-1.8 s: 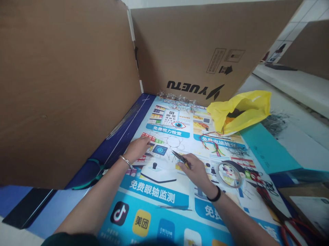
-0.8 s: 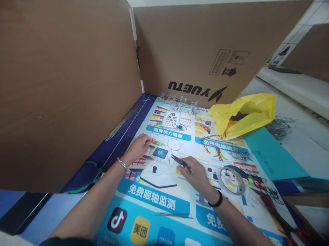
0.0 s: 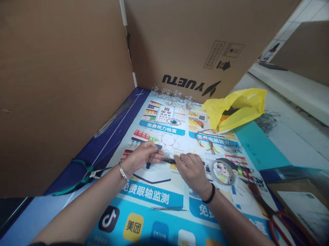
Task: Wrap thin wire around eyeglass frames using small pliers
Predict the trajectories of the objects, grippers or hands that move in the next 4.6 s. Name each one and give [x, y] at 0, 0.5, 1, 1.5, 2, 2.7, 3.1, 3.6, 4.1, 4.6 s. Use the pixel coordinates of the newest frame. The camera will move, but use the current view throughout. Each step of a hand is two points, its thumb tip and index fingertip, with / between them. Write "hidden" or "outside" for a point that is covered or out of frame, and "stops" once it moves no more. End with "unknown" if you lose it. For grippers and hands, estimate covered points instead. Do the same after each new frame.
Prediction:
small yellow-handled pliers: [172, 161] [172, 162] [172, 166] [171, 163] [169, 166] [170, 167] [170, 168] [168, 167] [175, 161] [175, 160]
left hand: [160, 148]/[155, 149] [161, 149]/[157, 151] [161, 156]/[161, 159] [162, 151]/[158, 152] [164, 154]/[160, 155] [164, 154]/[162, 156] [165, 160]/[165, 163] [150, 146]/[150, 149] [147, 153]/[147, 155] [155, 150]/[158, 150]
right hand: [178, 163]/[174, 158] [178, 163]/[173, 159] [173, 169]/[174, 169] [176, 164]/[172, 159] [176, 167]/[170, 163] [173, 168]/[173, 166] [171, 172]/[170, 166] [169, 170]/[169, 166] [173, 164]/[173, 161] [173, 164]/[173, 160]

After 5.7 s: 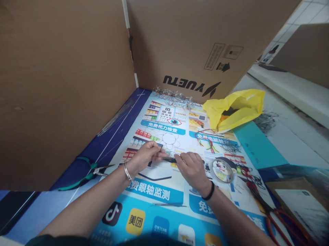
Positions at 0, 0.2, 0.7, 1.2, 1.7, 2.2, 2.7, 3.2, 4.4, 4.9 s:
small yellow-handled pliers: [173, 160] [173, 160] [173, 160] [172, 161] [173, 162] [169, 163] [168, 164] [169, 164] [176, 171] [175, 170]
left hand: [163, 147]/[158, 149] [162, 148]/[158, 150] [163, 147]/[158, 150] [164, 148]/[160, 151] [164, 150]/[162, 154] [167, 151]/[161, 153] [168, 152]/[163, 155] [168, 151]/[162, 154] [165, 169]/[172, 167] [166, 163]/[170, 164]
right hand: [179, 161]/[174, 157] [178, 161]/[174, 157] [177, 162]/[175, 157] [175, 163]/[175, 162] [173, 166]/[172, 163] [175, 165]/[171, 160] [174, 165]/[171, 161] [174, 165]/[172, 162] [174, 174]/[171, 171] [174, 170]/[171, 165]

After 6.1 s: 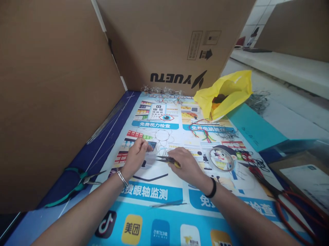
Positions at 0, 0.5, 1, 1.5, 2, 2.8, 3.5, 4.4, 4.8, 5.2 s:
small yellow-handled pliers: [169, 160] [183, 144] [185, 143] [182, 144] [181, 144] [177, 151] [180, 147] stops
left hand: [148, 142]/[149, 147] [142, 141]/[142, 146] [138, 139]/[140, 143] [158, 148]/[162, 150] [149, 150]/[153, 151] [159, 146]/[159, 149] [169, 139]/[168, 140] [171, 143]/[167, 146] stops
right hand: [171, 163]/[167, 159] [178, 148]/[177, 146] [180, 147]/[179, 145] [178, 149]/[177, 148] [178, 150]/[177, 149] [173, 158]/[172, 154] [178, 151]/[178, 154] [177, 152]/[180, 156] stops

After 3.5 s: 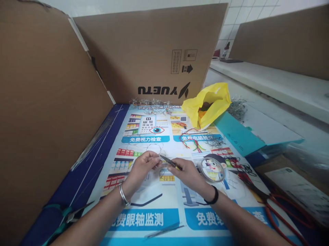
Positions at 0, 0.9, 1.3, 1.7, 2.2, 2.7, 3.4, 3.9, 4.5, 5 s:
small yellow-handled pliers: [172, 163] [172, 165] [171, 166] [171, 166] [177, 158] [178, 157] stops
left hand: [160, 158]/[159, 158] [161, 162]/[158, 165] [161, 161]/[157, 165] [161, 161]/[157, 164] [145, 147]/[144, 150] [153, 141]/[155, 141] [154, 143]/[155, 145] [154, 144]/[155, 144] [157, 145]/[158, 145] [155, 144]/[158, 147]
right hand: [170, 168]/[170, 170] [169, 170]/[173, 173] [169, 171]/[173, 174] [170, 172]/[173, 176] [174, 161]/[178, 166] [174, 160]/[177, 164] stops

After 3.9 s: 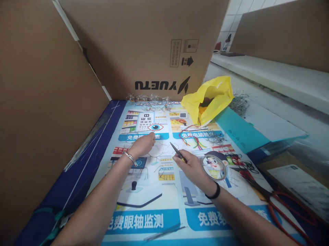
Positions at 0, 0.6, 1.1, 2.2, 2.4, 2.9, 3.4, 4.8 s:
thin looped wire frame: [155, 154] [156, 156] [156, 155] [157, 156] [157, 156] [161, 154] [163, 154] [166, 154]
left hand: [152, 141]/[154, 142] [156, 143]/[157, 143] [154, 142]/[157, 145] [158, 144]/[159, 145] [159, 143]/[158, 146] [163, 141]/[160, 144] [165, 140]/[162, 144] [166, 139]/[164, 144]

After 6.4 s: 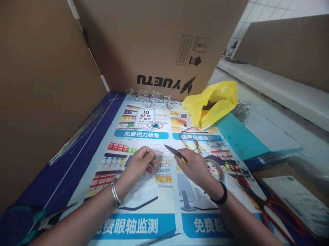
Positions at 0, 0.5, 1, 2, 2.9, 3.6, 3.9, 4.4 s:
small yellow-handled pliers: [177, 154] [181, 153] [179, 155] [177, 159] [175, 162] [176, 160] [179, 160] [174, 163]
thin looped wire frame: [157, 163] [158, 163] [160, 165] [161, 170] [162, 174] stops
left hand: [156, 152]/[155, 157] [153, 154]/[154, 161] [157, 157]/[156, 165] [159, 161]/[156, 168] [161, 162]/[159, 172] [161, 163]/[161, 169] [159, 159]/[159, 165] [160, 161]/[159, 167]
right hand: [177, 157]/[177, 160] [177, 156]/[180, 162] [182, 159]/[180, 159] [182, 161]/[181, 164] [178, 164]/[176, 164] [178, 162]/[175, 160] [182, 162]/[180, 161] [181, 165]/[180, 167]

